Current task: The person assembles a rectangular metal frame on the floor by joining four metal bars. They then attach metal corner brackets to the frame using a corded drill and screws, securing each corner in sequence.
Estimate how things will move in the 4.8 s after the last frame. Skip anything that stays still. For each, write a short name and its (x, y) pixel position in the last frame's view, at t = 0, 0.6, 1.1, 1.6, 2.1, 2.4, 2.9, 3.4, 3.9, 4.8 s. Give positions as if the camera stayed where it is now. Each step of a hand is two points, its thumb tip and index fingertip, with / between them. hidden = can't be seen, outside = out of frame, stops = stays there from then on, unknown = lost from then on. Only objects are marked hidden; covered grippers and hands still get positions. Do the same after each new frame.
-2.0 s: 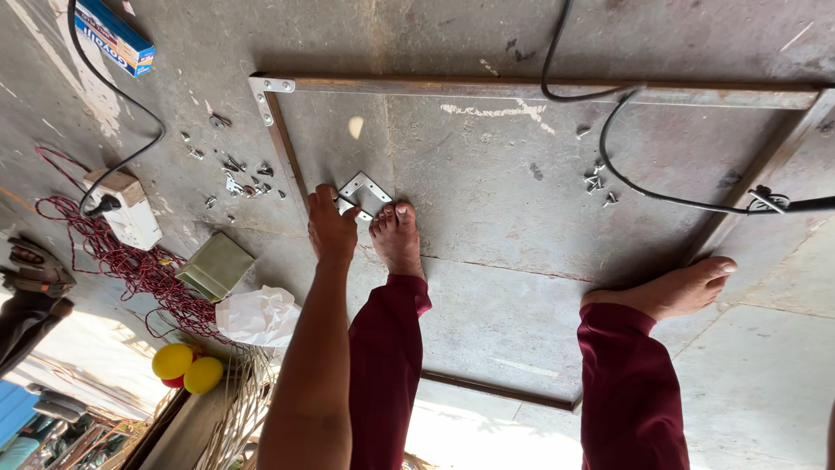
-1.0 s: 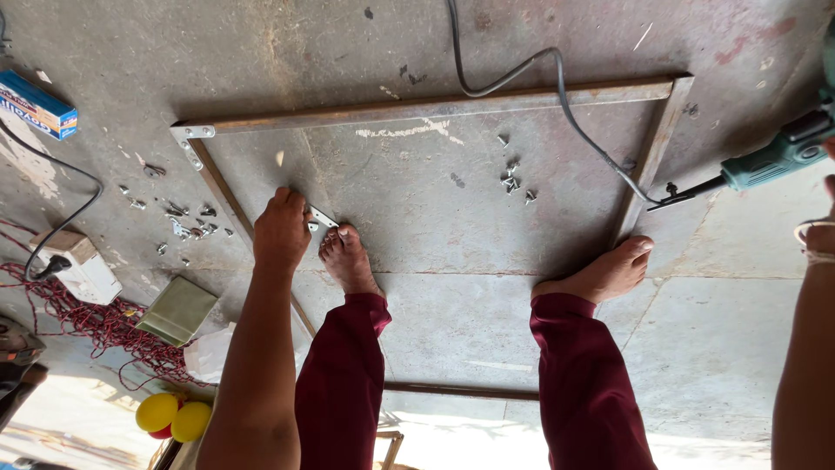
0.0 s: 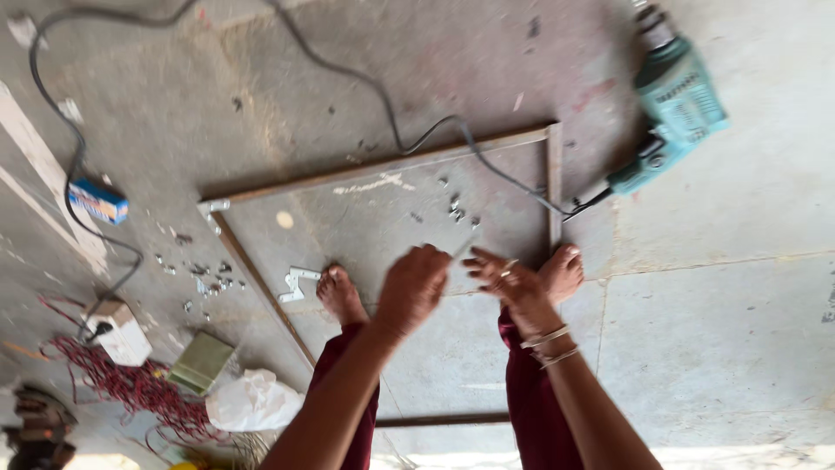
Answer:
L-shaped metal corner bracket: (461, 249) (533, 181) (528, 154) (533, 148) (543, 149) (542, 144) (532, 158) (546, 162) (541, 147) (543, 143)
left hand: (442, 270)/(445, 266) (523, 182)/(516, 153) (508, 150)/(532, 124) (524, 151)/(520, 138) (534, 143)/(536, 135) (526, 135)/(530, 117) (522, 167)/(521, 169) (529, 154)/(530, 153) (514, 144)/(536, 112) (524, 146)/(537, 121)
right hand: (490, 272)/(480, 258) (535, 176)/(536, 183) (522, 169)/(533, 160) (522, 163)/(527, 161) (533, 169)/(559, 149) (540, 165)/(552, 155) (542, 179)/(561, 160) (547, 180)/(571, 157) (542, 166)/(553, 162) (541, 164)/(554, 149)

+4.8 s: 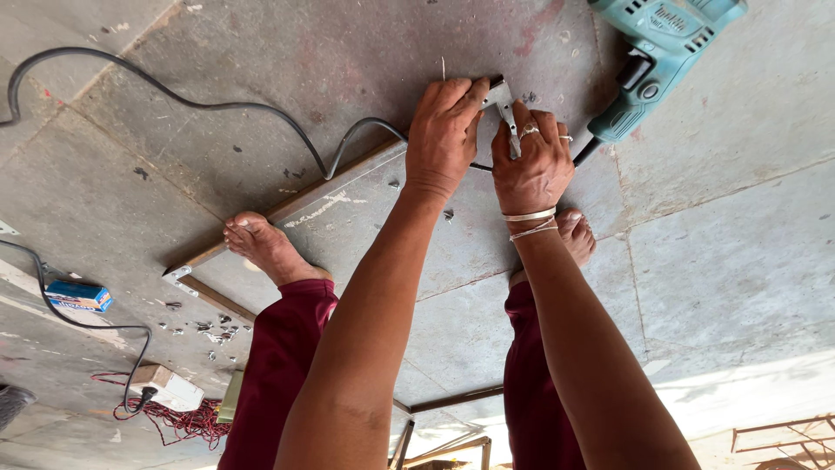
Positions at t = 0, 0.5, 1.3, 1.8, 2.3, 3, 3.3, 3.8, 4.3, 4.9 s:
teal corded drill: (663, 29) (663, 29) (663, 29) (676, 20) (666, 85) (548, 298) (546, 317) (541, 309) (526, 316) (538, 246)
small metal screw: hidden hidden hidden hidden hidden hidden (404, 212) (410, 212) (458, 176) (493, 124)
left hand: (479, 109)/(484, 75) (483, 116)/(482, 75) (485, 114)/(466, 69) (433, 194)/(405, 193) (412, 187)/(403, 182) (335, 250)/(342, 250) (385, 200)/(395, 199) (395, 207)/(405, 203) (455, 171)/(457, 167) (495, 129)/(497, 127)
right hand: (506, 125)/(516, 103) (506, 128)/(517, 101) (576, 107)/(633, 94) (675, 59)/(657, 62) (705, 154)/(654, 152) (547, 359)/(546, 309) (553, 379)/(554, 321) (547, 373)/(557, 317) (524, 368)/(571, 309) (527, 304)/(576, 251)

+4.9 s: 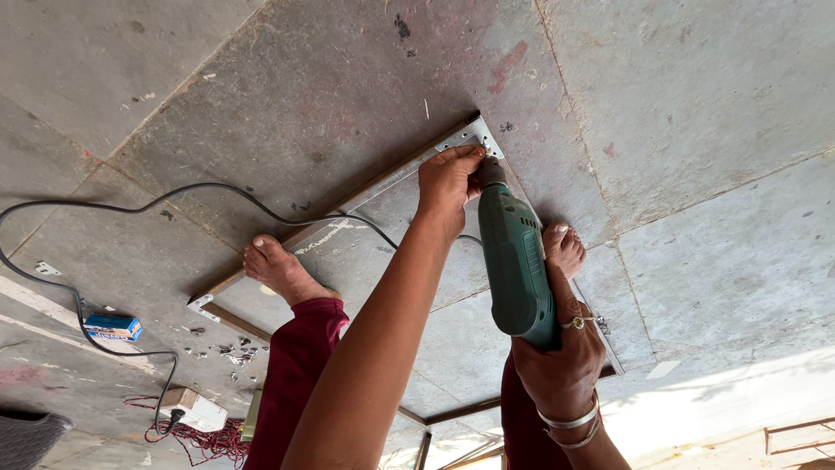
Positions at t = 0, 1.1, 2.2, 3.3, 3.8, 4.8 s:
teal corded drill: (517, 264) (511, 249) (516, 238) (511, 233) (526, 250) (544, 308)
left hand: (482, 153)/(484, 151) (472, 144)/(463, 121) (475, 153)/(478, 117) (473, 151)/(477, 115) (472, 146)/(473, 110) (423, 210)/(407, 214)
right hand: (518, 315)/(556, 265) (522, 322)/(550, 250) (512, 289)/(554, 221) (506, 294)/(554, 208) (537, 297)/(564, 236) (528, 368)/(549, 331)

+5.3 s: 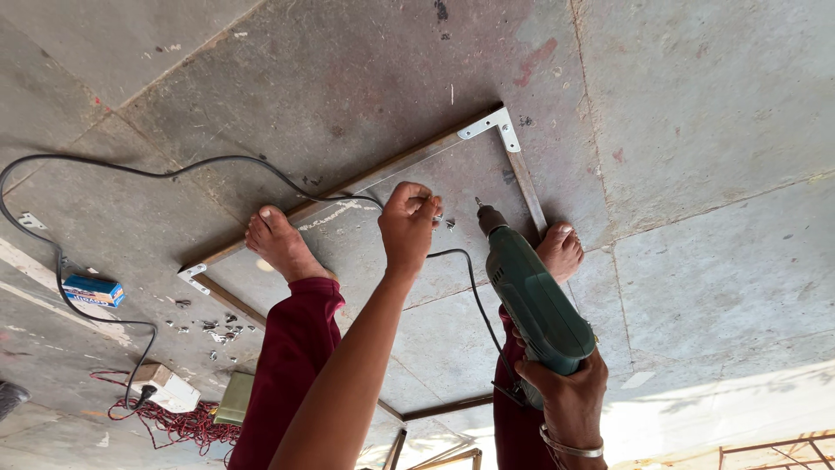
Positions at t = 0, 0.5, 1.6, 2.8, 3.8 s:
teal corded drill: (538, 300) (535, 301) (508, 298) (497, 246) (491, 239)
small metal screw: (425, 200) (429, 177) (452, 184) (468, 141) (467, 137)
left hand: (435, 195)/(432, 197) (430, 179)/(437, 167) (445, 166)/(458, 172) (500, 187)/(496, 219) (504, 184)/(508, 200)
right hand: (521, 364)/(540, 329) (518, 367)/(537, 323) (510, 343)/(546, 290) (523, 293)/(534, 224) (523, 286)/(522, 207)

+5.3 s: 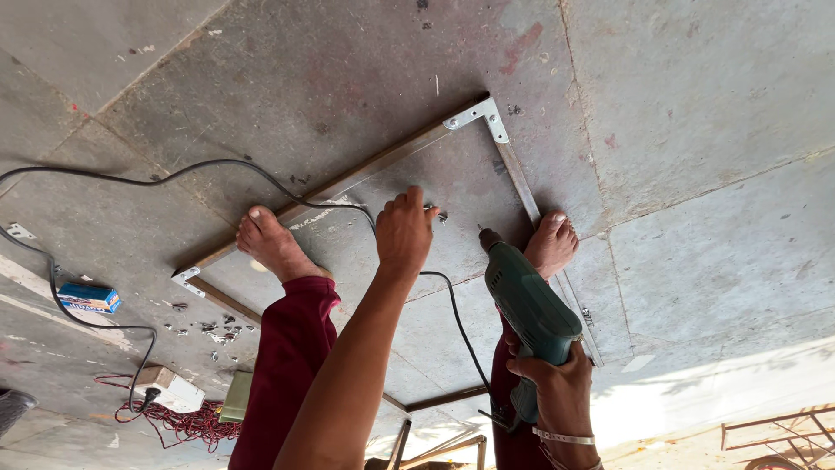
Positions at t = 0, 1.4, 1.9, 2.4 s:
teal corded drill: (531, 307) (540, 292) (530, 276) (524, 256)
small metal screw: hidden (471, 182) (489, 165) (493, 150)
left hand: (438, 205)/(418, 198) (466, 171)/(472, 174) (484, 159)/(487, 162) (487, 148)/(492, 150)
right hand: (514, 363)/(528, 331) (524, 361)/(532, 322) (522, 327)/(561, 277) (521, 306)/(559, 250)

